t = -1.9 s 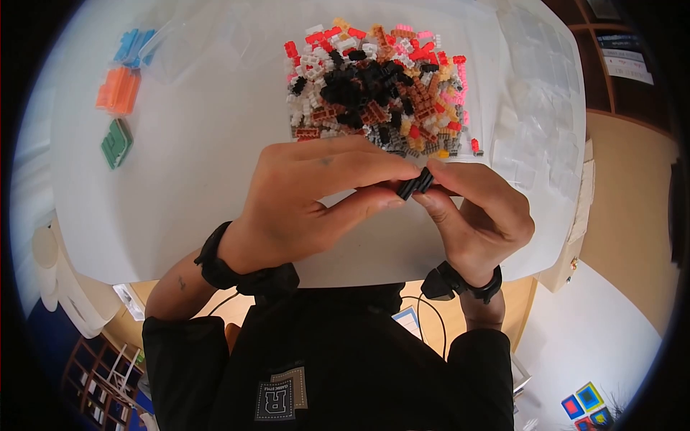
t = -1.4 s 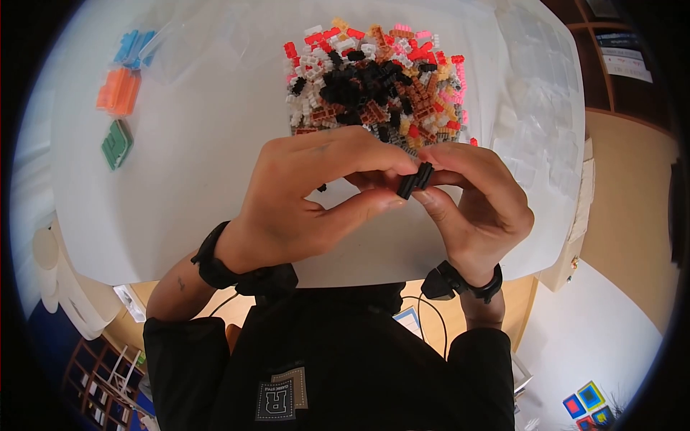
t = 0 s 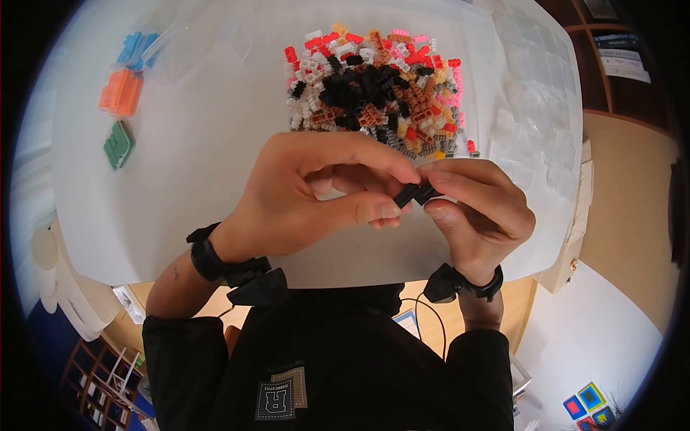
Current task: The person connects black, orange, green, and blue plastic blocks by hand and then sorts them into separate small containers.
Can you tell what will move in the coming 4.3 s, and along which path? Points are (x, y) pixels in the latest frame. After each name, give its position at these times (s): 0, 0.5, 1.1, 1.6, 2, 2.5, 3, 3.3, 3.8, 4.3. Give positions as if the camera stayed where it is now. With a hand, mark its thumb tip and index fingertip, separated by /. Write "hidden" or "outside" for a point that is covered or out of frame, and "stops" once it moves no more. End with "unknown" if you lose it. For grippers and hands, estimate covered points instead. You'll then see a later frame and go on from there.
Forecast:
small black plastic block: (405, 196) (407, 199) (408, 199) (405, 197) (404, 197) (399, 188) (397, 182) (394, 181) stops
left hand: (387, 208)/(402, 174) (385, 215)/(402, 179) (381, 208)/(404, 182) (377, 198)/(404, 178) (378, 200)/(405, 181) (382, 197)/(400, 174) stops
right hand: (421, 201)/(431, 181) (420, 203)/(439, 169) (412, 200)/(432, 171) (414, 202)/(433, 175) (415, 204)/(432, 178) (416, 197)/(426, 172) (421, 185)/(416, 159) (406, 183)/(409, 170) (402, 193)/(411, 172) (407, 187)/(407, 167)

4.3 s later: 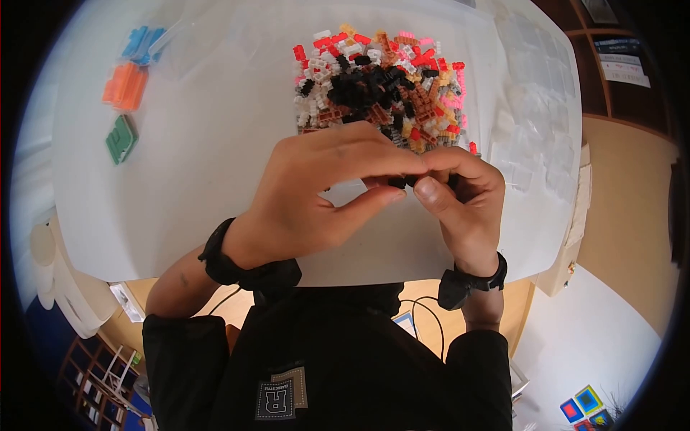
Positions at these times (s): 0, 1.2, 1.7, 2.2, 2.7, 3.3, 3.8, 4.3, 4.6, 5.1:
small black plastic block: (397, 182) (390, 158) (397, 160) (402, 162) (402, 170) (407, 185) stops
small black plastic block: hidden (436, 140) (458, 154) (449, 162) (439, 170) (424, 185) (424, 188) stops
left hand: (387, 192)/(407, 168) (380, 171)/(395, 141) (378, 168)/(389, 147) (384, 170)/(395, 149) (386, 183)/(398, 159) (386, 196)/(400, 172) stops
right hand: (412, 185)/(413, 166) (436, 156)/(443, 125) (446, 158)/(442, 135) (419, 189)/(422, 161) (427, 187)/(434, 155) (418, 195)/(432, 175) (417, 195)/(431, 176) (419, 194)/(434, 177) (416, 194)/(431, 176) (411, 199)/(424, 175)

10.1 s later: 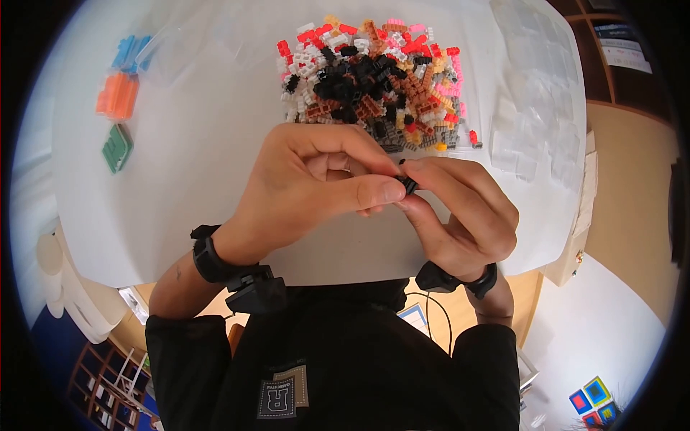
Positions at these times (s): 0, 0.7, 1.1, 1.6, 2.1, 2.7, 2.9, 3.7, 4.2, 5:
small black plastic block: (403, 183) (409, 175) (403, 173) (405, 180) (404, 181) (403, 183) (399, 182) (395, 177) (397, 169) (400, 188)
small black plastic block: (411, 186) (418, 174) (411, 174) (414, 184) (415, 184) (415, 185) (410, 185) (407, 179) (410, 172) (415, 185)
left hand: (389, 187)/(388, 173) (393, 185)/(397, 172) (384, 171)/(391, 174) (384, 194)/(398, 165) (383, 192)/(397, 167) (378, 188)/(397, 168) (378, 186)/(394, 167) (371, 182)/(389, 164) (380, 182)/(391, 154) (387, 187)/(396, 179)
right hand: (401, 196)/(414, 163) (401, 184)/(416, 157) (410, 183)/(421, 161) (410, 197)/(429, 174) (410, 191)/(427, 173) (406, 192)/(425, 175) (406, 190)/(423, 179) (405, 186)/(416, 173) (403, 186)/(418, 155) (414, 192)/(423, 168)

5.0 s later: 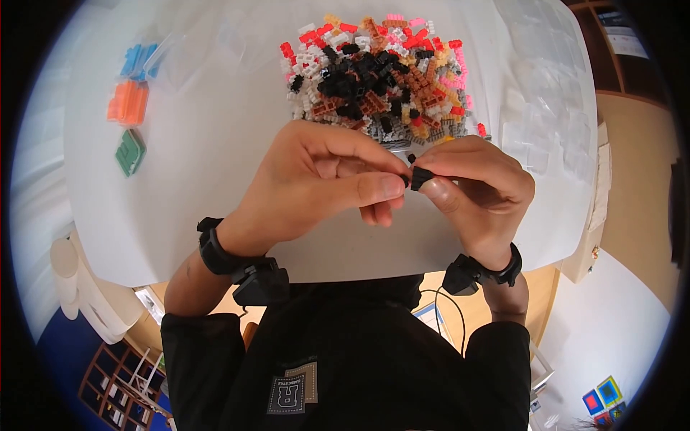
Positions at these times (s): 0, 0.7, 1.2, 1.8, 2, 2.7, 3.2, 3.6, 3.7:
small black plastic block: (405, 181) (401, 184) (374, 67) (409, 157) (412, 158) (404, 160) stops
small black plastic block: (422, 178) (414, 187) (459, 128) (424, 159) (428, 159) (423, 166) stops
left hand: (393, 180)/(402, 172) (389, 184)/(396, 182) (370, 89)/(373, 60) (398, 171)/(409, 145) (401, 173)/(414, 141) (391, 170)/(403, 148) stops
right hand: (421, 185)/(428, 161) (412, 192)/(418, 175) (458, 142)/(467, 120) (431, 167)/(439, 152) (435, 165)/(443, 153) (431, 171)/(441, 157) stops

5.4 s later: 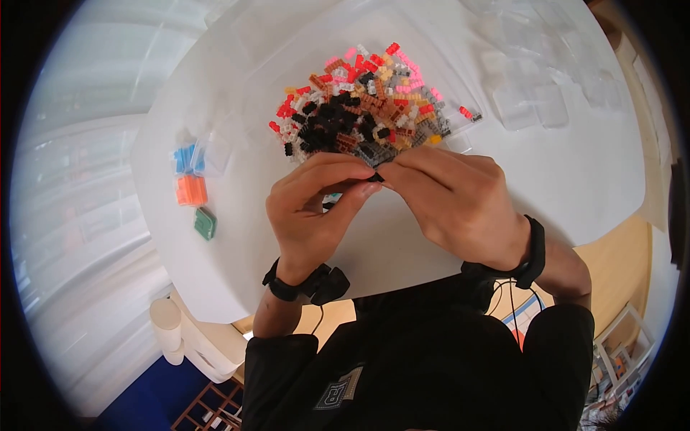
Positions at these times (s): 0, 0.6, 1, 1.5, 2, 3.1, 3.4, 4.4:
small black plastic block: (379, 178) (381, 178) (381, 178) (378, 177) (376, 180) (382, 169) (374, 231) (386, 250)
long black plastic block: (329, 206) (329, 206) (329, 206) hidden hidden (346, 230) (364, 226) (378, 243)
left hand: (370, 186)/(366, 168) (368, 187)/(365, 169) (372, 187)/(369, 169) (365, 189)/(361, 168) (365, 188)/(358, 161) (347, 234)/(344, 225) (368, 239)/(360, 229) (382, 256)/(377, 243)
right hand: (416, 187)/(399, 172) (412, 187)/(397, 172) (418, 191)/(398, 173) (402, 184)/(391, 169) (389, 182)/(386, 170) (404, 186)/(393, 177) (382, 241)/(381, 233) (392, 254)/(384, 243)

